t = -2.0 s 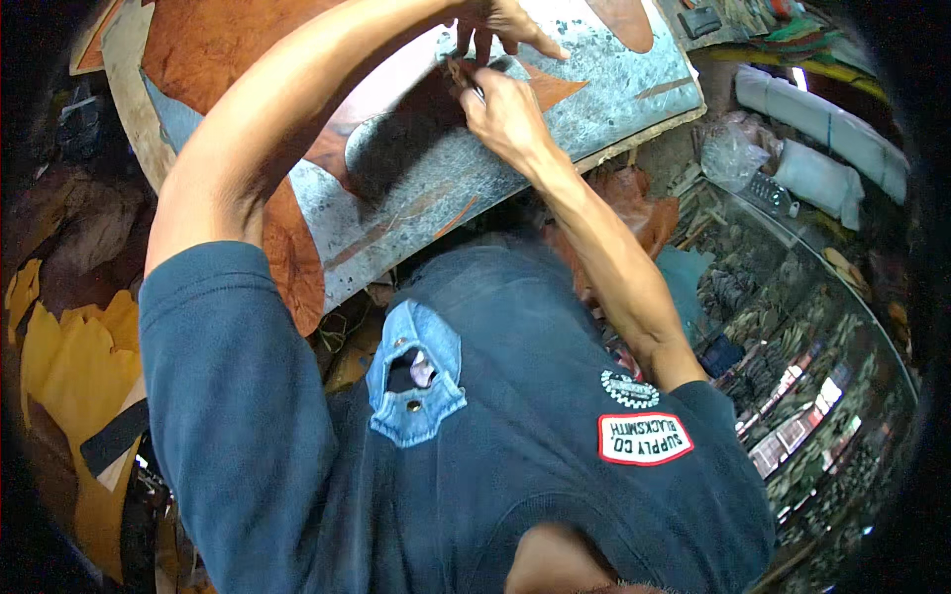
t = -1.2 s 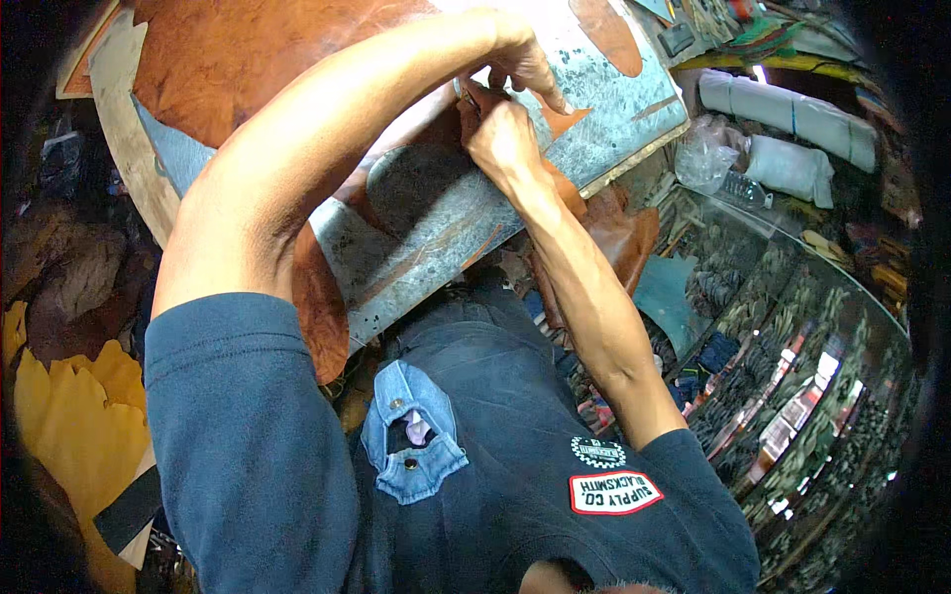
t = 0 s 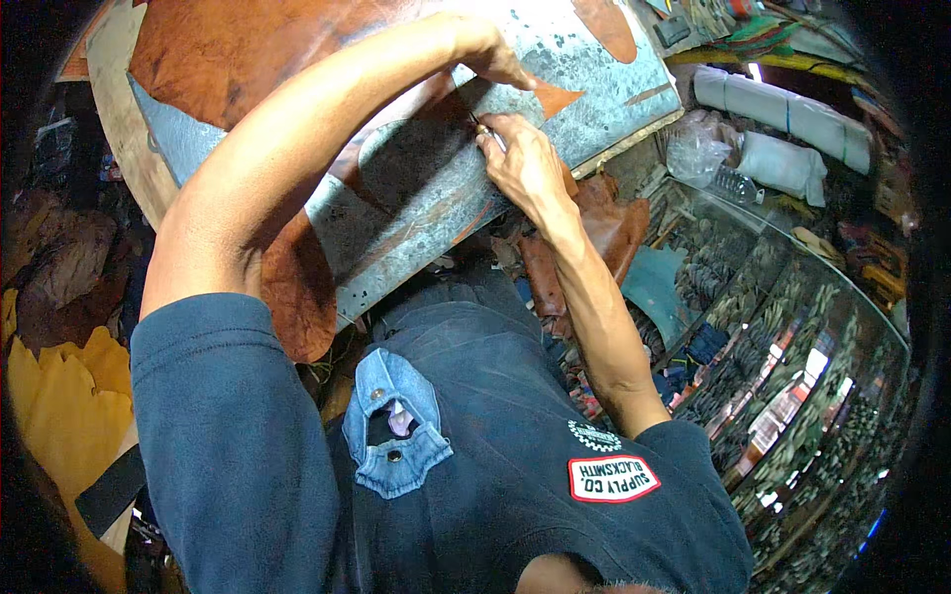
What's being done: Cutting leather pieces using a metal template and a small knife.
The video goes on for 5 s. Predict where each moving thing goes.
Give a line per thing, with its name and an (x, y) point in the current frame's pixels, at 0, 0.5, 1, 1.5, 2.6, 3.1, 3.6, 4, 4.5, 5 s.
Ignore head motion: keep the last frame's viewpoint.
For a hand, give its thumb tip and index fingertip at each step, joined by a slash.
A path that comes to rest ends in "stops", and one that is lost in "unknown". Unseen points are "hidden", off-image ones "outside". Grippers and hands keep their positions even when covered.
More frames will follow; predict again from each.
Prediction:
small knife: (487, 132) (491, 140) (531, 171) (496, 122) (501, 121) (506, 142) (517, 150) (526, 145) (514, 136) (527, 126)
rounded metal template: (505, 101) (503, 98) (503, 100) (492, 82) (485, 78) (492, 91) (495, 92) (493, 92) (497, 91) (500, 88)
left hand: (522, 93)/(517, 75) (454, 101)/(464, 99) (453, 105)/(457, 99) (461, 107)/(459, 93) (452, 110)/(454, 93) (455, 106)/(463, 84) (453, 102)/(461, 84) (454, 103)/(469, 74) (481, 133)/(467, 69) (501, 123)/(469, 72)
right hand: (486, 135)/(487, 119) (489, 141)/(489, 126) (527, 180)/(525, 154) (511, 124)/(495, 115) (514, 121)/(498, 113) (506, 147)/(504, 136) (518, 157)/(514, 139) (531, 150)/(522, 139) (536, 143)/(523, 135) (550, 123)/(529, 119)

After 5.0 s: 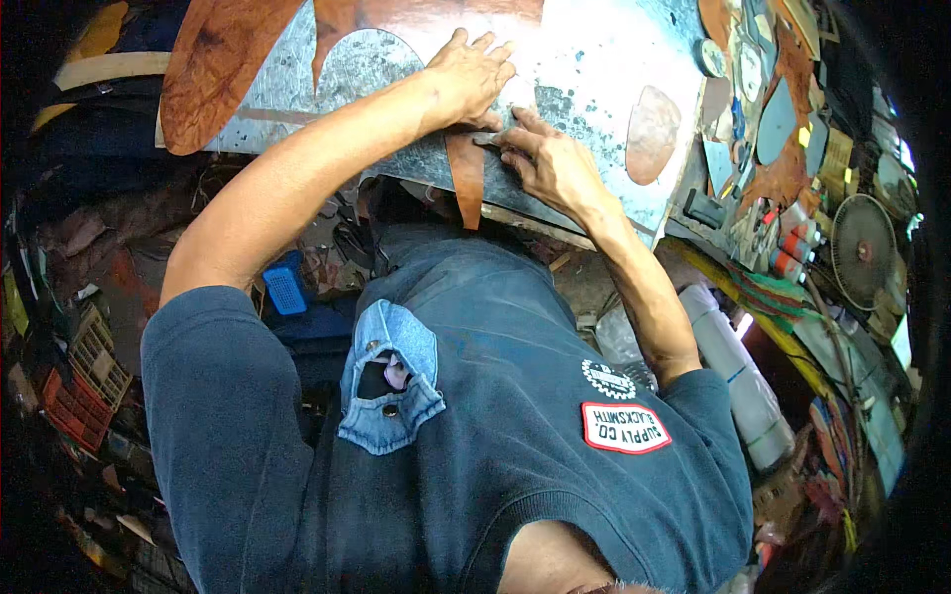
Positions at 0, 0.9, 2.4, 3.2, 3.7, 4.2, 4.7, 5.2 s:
small knife: (493, 141) (519, 134) (519, 81) (533, 108) (550, 117) (545, 92) (507, 58) (477, 51)
rounded metal template: (510, 101) (505, 100) (501, 111) (509, 102) (505, 102) (509, 104) (485, 79) (485, 89)
left hand: (480, 125)/(501, 69) (482, 125)/(498, 69) (485, 130)/(498, 70) (481, 129)/(497, 72) (480, 128)/(496, 71) (490, 127)/(512, 78) (505, 120)/(506, 96) (509, 117)/(505, 99)
right hand: (514, 157)/(501, 139) (544, 144)/(519, 136) (547, 103)/(528, 100) (557, 114)/(542, 105) (569, 128)/(558, 116) (535, 99)/(547, 76) (522, 66)/(510, 49) (491, 49)/(471, 48)

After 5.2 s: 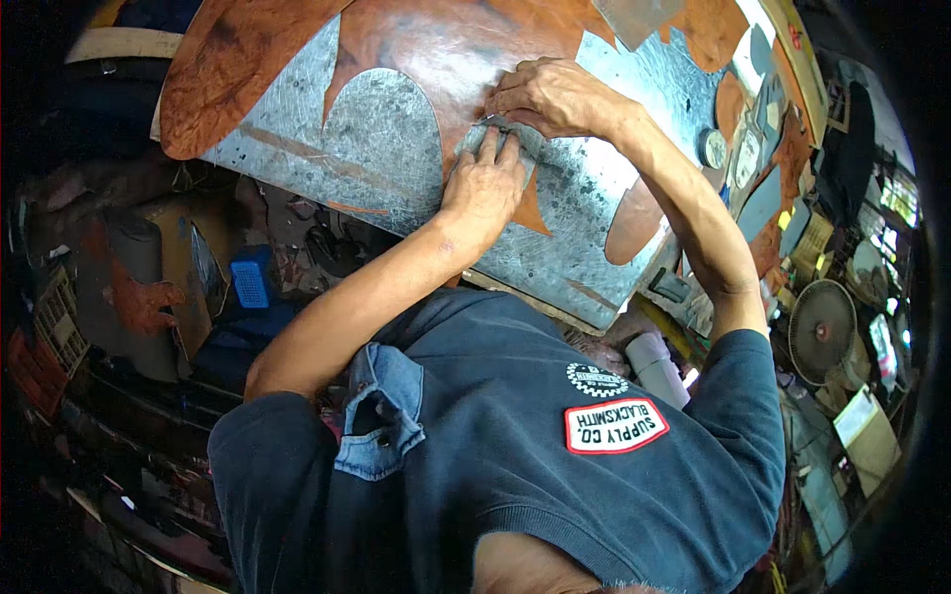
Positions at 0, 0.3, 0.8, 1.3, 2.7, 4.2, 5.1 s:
small knife: (493, 113) (506, 104) (525, 91) (533, 96) (545, 137) (548, 203) (587, 233)
rounded metal template: (490, 148) (506, 133) (503, 132) (503, 132) (502, 134) (498, 162) (504, 157)
large brown leather hide: (446, 45) (446, 45) (446, 45) (446, 45) (446, 45) (446, 45) outside
left hand: (507, 182)/(507, 161) (494, 184)/(505, 161) (486, 182)/(501, 162) (480, 183)/(500, 163) (480, 184)/(512, 156) (448, 222)/(464, 182) (501, 118)/(500, 109)
right hand: (508, 114)/(488, 108) (525, 94)/(507, 87) (543, 94)/(521, 82) (548, 100)/(528, 86) (549, 149)/(547, 139) (535, 204)/(560, 194) (608, 192)/(599, 188)

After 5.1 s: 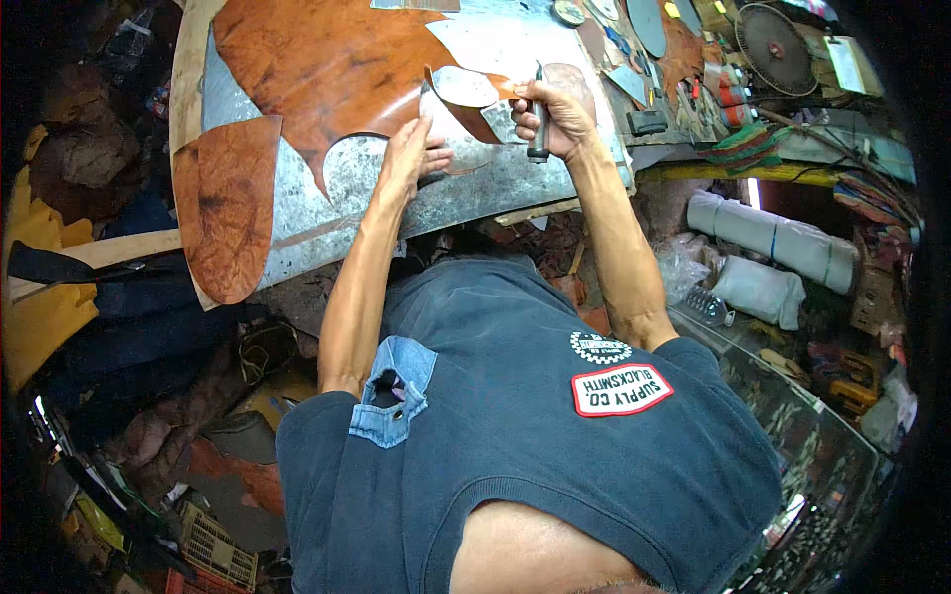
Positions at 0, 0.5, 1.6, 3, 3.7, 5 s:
small knife: (539, 122) (564, 115) (523, 154) (615, 173) (593, 118) (604, 215)
rounded metal template: (458, 141) (455, 128) (474, 125) (579, 122) (542, 76) (566, 156)
large brown leather hide: (330, 71) (332, 46) (332, 46) (358, 17) (362, 58) (376, 105)
small rounded leather piece: hidden hidden (486, 172) (566, 86) stops
left hand: (429, 114)/(426, 115) (468, 157)/(445, 120) (458, 123)/(460, 121) (448, 109)/(455, 84) (555, 171)/(549, 165) (303, 165)/(281, 170)
right hand: (523, 88)/(517, 92) (549, 85)/(554, 78) (507, 161)/(515, 136) (606, 144)/(606, 149) (576, 93)/(571, 92) (585, 187)/(590, 185)

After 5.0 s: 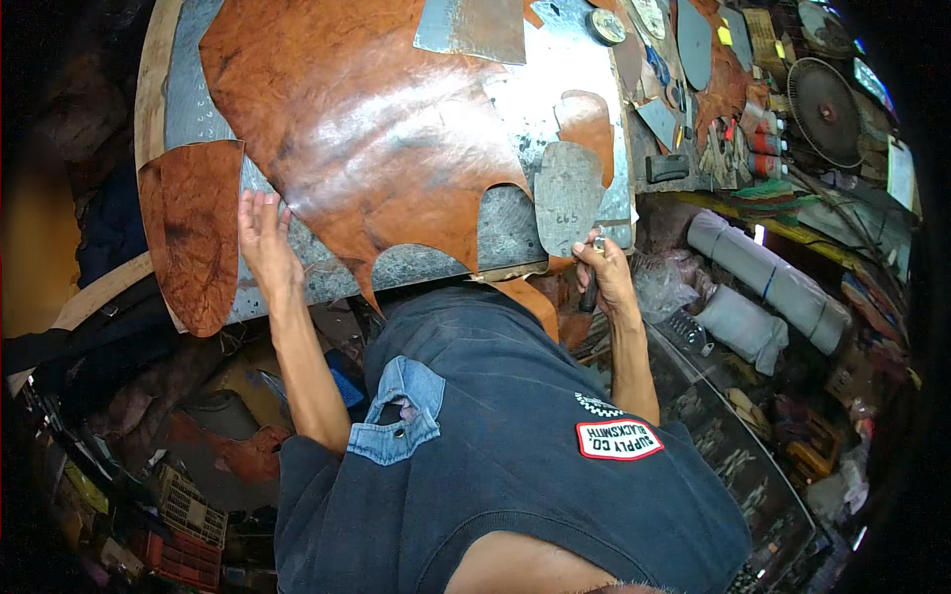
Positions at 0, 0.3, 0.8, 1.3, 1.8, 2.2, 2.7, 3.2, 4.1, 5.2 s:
small knife: (591, 278) (604, 269) (605, 254) (598, 271) (584, 270) (560, 286) (566, 328) (572, 350) (402, 218) (571, 236)
rounded metal template: (568, 196) (581, 190) (589, 177) (584, 194) (570, 184) (545, 200) (616, 256) (623, 286) (338, 199) (529, 180)
large brown leather hide: (357, 119) (363, 126) (365, 122) (357, 125) (393, 154) (381, 151) (349, 119) (349, 117) (364, 118) (351, 119)
left hand: (268, 196)/(249, 190) (284, 185)/(284, 181) (399, 173)/(370, 131) (472, 177)/(441, 131) (391, 130)/(369, 84) (429, 178)/(398, 130) (482, 276)/(495, 240) (522, 280)/(536, 245) (344, 256)/(311, 226) (464, 195)/(435, 147)
right hand: (578, 244)/(585, 240) (589, 236)/(595, 232) (593, 226)/(598, 220) (588, 243)/(592, 237) (573, 239)/(579, 229) (549, 258)/(555, 252) (586, 298)/(591, 302) (592, 325)/(599, 325) (391, 235)/(385, 223) (551, 226)/(553, 222)

